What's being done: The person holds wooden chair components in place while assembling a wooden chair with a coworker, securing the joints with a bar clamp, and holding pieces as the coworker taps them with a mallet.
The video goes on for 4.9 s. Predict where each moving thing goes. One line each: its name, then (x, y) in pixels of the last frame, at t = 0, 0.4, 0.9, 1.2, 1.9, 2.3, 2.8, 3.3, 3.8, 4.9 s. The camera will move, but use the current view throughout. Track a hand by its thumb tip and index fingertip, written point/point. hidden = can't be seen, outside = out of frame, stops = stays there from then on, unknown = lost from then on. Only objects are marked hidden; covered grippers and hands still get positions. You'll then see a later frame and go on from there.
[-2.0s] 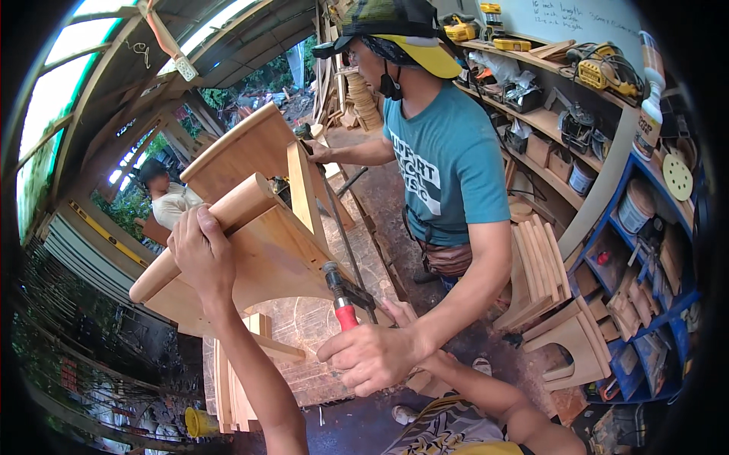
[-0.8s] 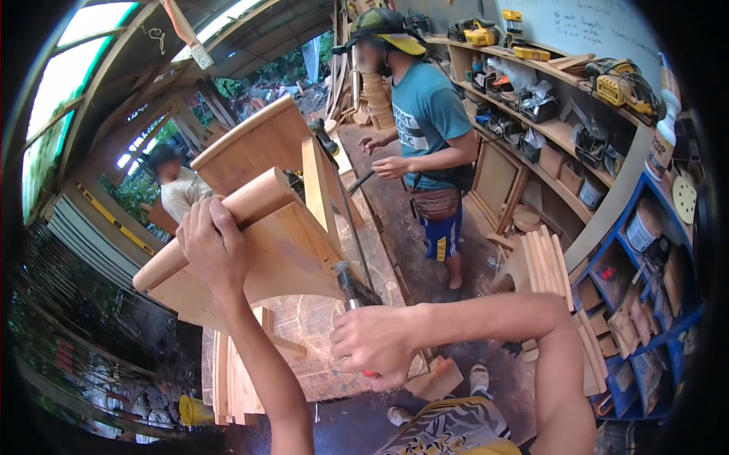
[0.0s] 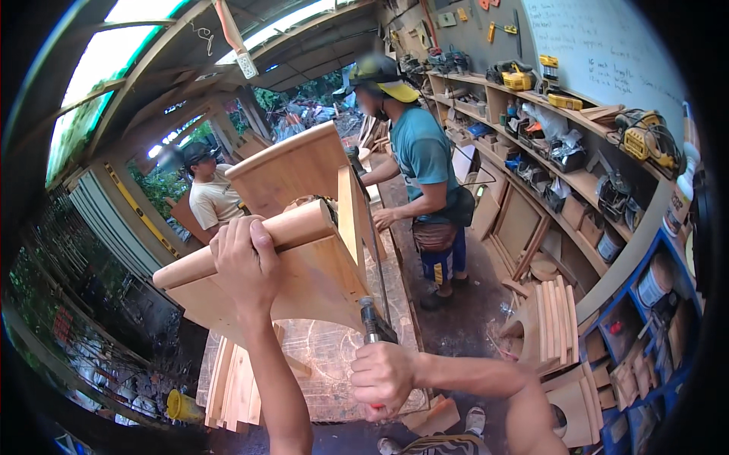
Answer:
wooden chair frame with arched side panels: (290, 267) (288, 265) (290, 267) (286, 270) (274, 279) (267, 284) (246, 295) (246, 293) (238, 293) (217, 280)
left hand: (254, 221)/(258, 223) (252, 220)/(257, 223) (255, 219)/(259, 221) (257, 230)/(258, 219) (187, 248)/(197, 247) (178, 251)/(186, 255) (200, 241)/(207, 245) (183, 251)/(190, 260) (200, 254)/(206, 251) (153, 280)/(168, 265)
right hand: (366, 403)/(378, 388) (360, 397)/(379, 388) (363, 397)/(381, 389) (366, 405)/(368, 392) (417, 333)/(428, 329) (182, 444)/(161, 425) (177, 377)/(163, 354) (265, 267)/(289, 225) (277, 264)/(309, 223) (267, 276)/(294, 227)

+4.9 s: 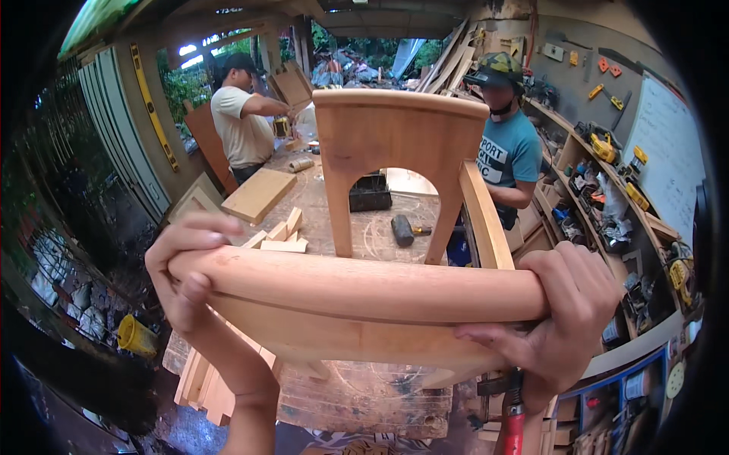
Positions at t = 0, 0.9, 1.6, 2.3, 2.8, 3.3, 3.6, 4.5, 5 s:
wooden chair frame with arched side panels: (364, 330) (329, 343) (368, 337) (368, 338) (374, 335) (345, 328) (361, 332) (439, 346) (438, 346)
left hand: (172, 270)/(203, 232) (175, 257)/(200, 249) (165, 264)/(186, 257) (183, 253)/(193, 236) (178, 261)/(193, 238) (227, 201)/(210, 237) (236, 219)/(220, 245) (345, 255)/(306, 260) (450, 272)/(409, 280)
right hand: (449, 331)/(531, 280) (448, 331)/(534, 278) (451, 322)/(523, 285) (444, 312)/(516, 279) (456, 313)/(518, 275) (417, 300)/(468, 263) (440, 314)/(484, 268) (485, 364)/(515, 298) (481, 365)/(478, 295)

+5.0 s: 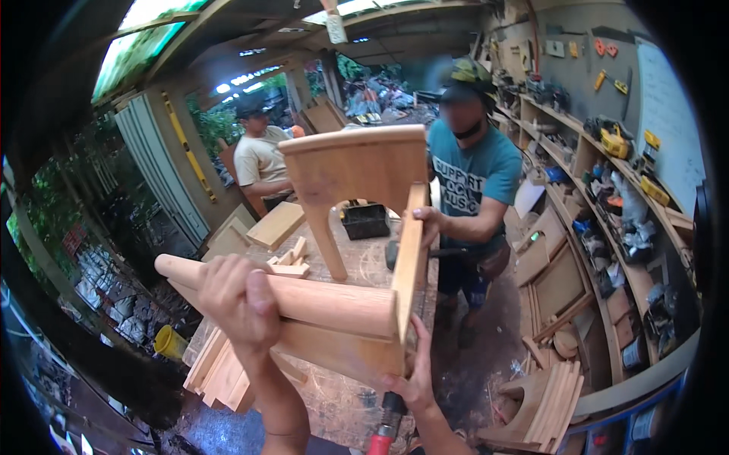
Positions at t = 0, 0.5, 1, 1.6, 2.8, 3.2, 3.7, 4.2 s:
left hand: (264, 267)/(262, 274) (276, 263)/(269, 272) (272, 269)/(270, 270) (272, 275)/(274, 273) (271, 273)/(274, 272) (259, 275)/(267, 275) (240, 271)/(258, 275) (244, 273)/(257, 278)

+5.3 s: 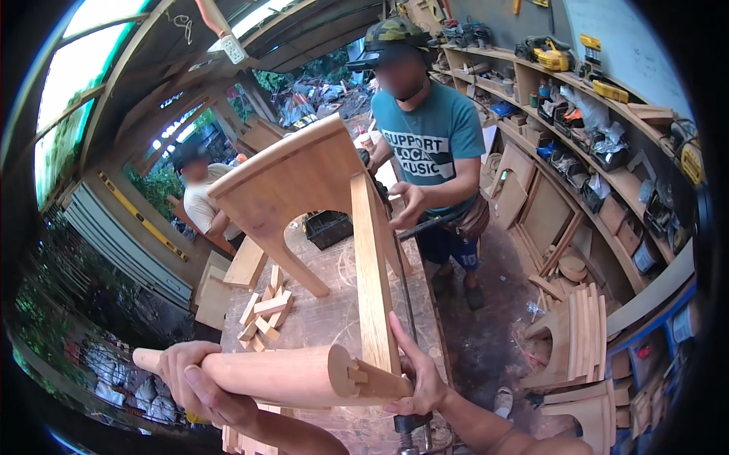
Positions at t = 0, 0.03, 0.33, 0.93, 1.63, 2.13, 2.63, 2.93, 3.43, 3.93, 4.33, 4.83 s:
left hand: (192, 366)/(212, 352) (192, 366)/(212, 352) (195, 360)/(215, 348) (211, 357)/(220, 336) (217, 362)/(223, 336) (215, 368)/(223, 342) (219, 363)/(227, 337) (220, 368)/(228, 340) (219, 361)/(226, 334) (214, 372)/(226, 341) (212, 364)/(222, 337) (210, 359)/(217, 334)
right hand: (381, 402)/(396, 311) (382, 403)/(396, 311) (382, 399)/(397, 308) (391, 393)/(401, 304) (397, 395)/(403, 306) (399, 395)/(407, 306) (402, 395)/(407, 308) (402, 394)/(403, 325) (400, 394)/(400, 310) (401, 401)/(402, 316) (395, 397)/(404, 308) (413, 372)/(410, 329)

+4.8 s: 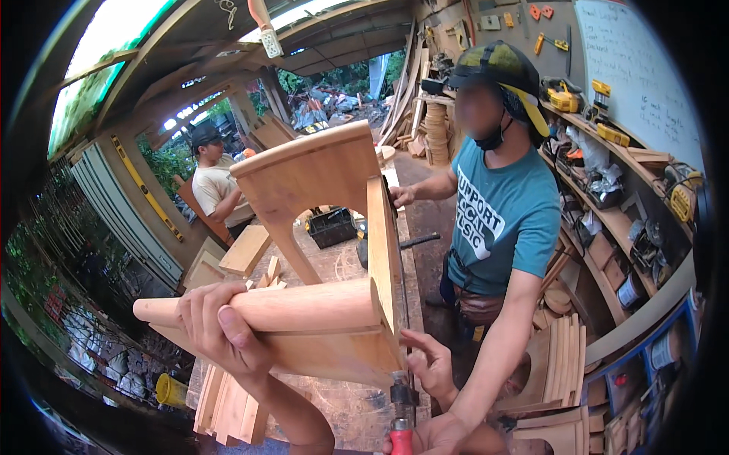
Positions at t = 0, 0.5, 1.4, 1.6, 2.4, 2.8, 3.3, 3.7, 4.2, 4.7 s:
wooden chair frame with arched side panels: (296, 347) (289, 355) (309, 348) (304, 347) (281, 362) (251, 357) (278, 316) (268, 329) (237, 342) (214, 340)
long bar clamp with red handle: (403, 395) (403, 395) (403, 395) (397, 395) (399, 396) (378, 412) outside outside outside hidden
left hand: (232, 305)/(238, 288) (233, 309)/(238, 292) (223, 303)/(233, 287) (221, 301)/(233, 285) (239, 296)/(244, 284) (248, 268)/(256, 273) (174, 252)/(178, 266) (166, 261)/(175, 273) (153, 270)/(164, 286) (145, 284)/(164, 290)
right hand: (404, 360)/(404, 322) (413, 383)/(417, 361) (379, 449)/outside (363, 450)/outside outside outside/(410, 451) (376, 417)/(386, 416) (261, 331)/(301, 270) (273, 318)/(319, 278) (262, 314)/(313, 284)

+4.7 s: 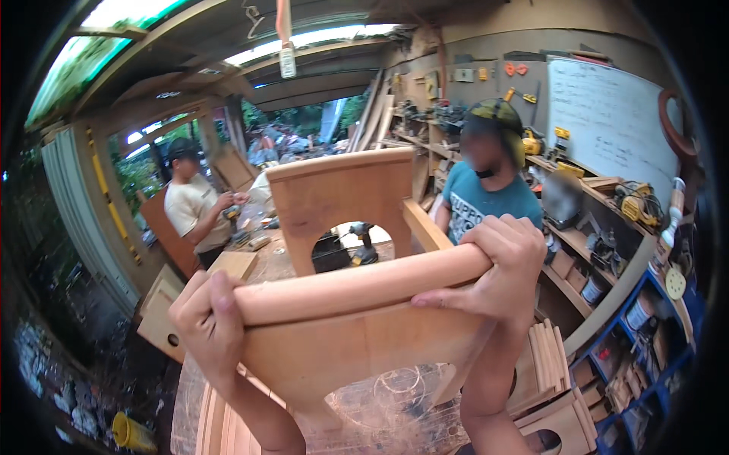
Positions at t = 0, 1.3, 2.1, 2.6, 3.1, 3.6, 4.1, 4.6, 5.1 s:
wooden chair frame with arched side panels: (359, 336) (345, 306) (353, 306) (352, 304) (350, 302) (390, 302) (388, 301) (400, 295) (400, 310)
left hand: (220, 270)/(233, 285) (230, 303)/(242, 305) (239, 328)/(235, 280) (227, 312)/(240, 302) (244, 315)/(236, 290) (295, 351)/(227, 271) (299, 350)/(232, 281) (254, 294)/(243, 269) (219, 312)/(214, 294)
right hand: (417, 293)/(481, 250) (447, 324)/(503, 252) (462, 298)/(518, 265) (467, 304)/(512, 256) (454, 326)/(501, 248) (413, 322)/(487, 253) (415, 323)/(487, 254) (415, 314)/(481, 261) (426, 317)/(487, 267)

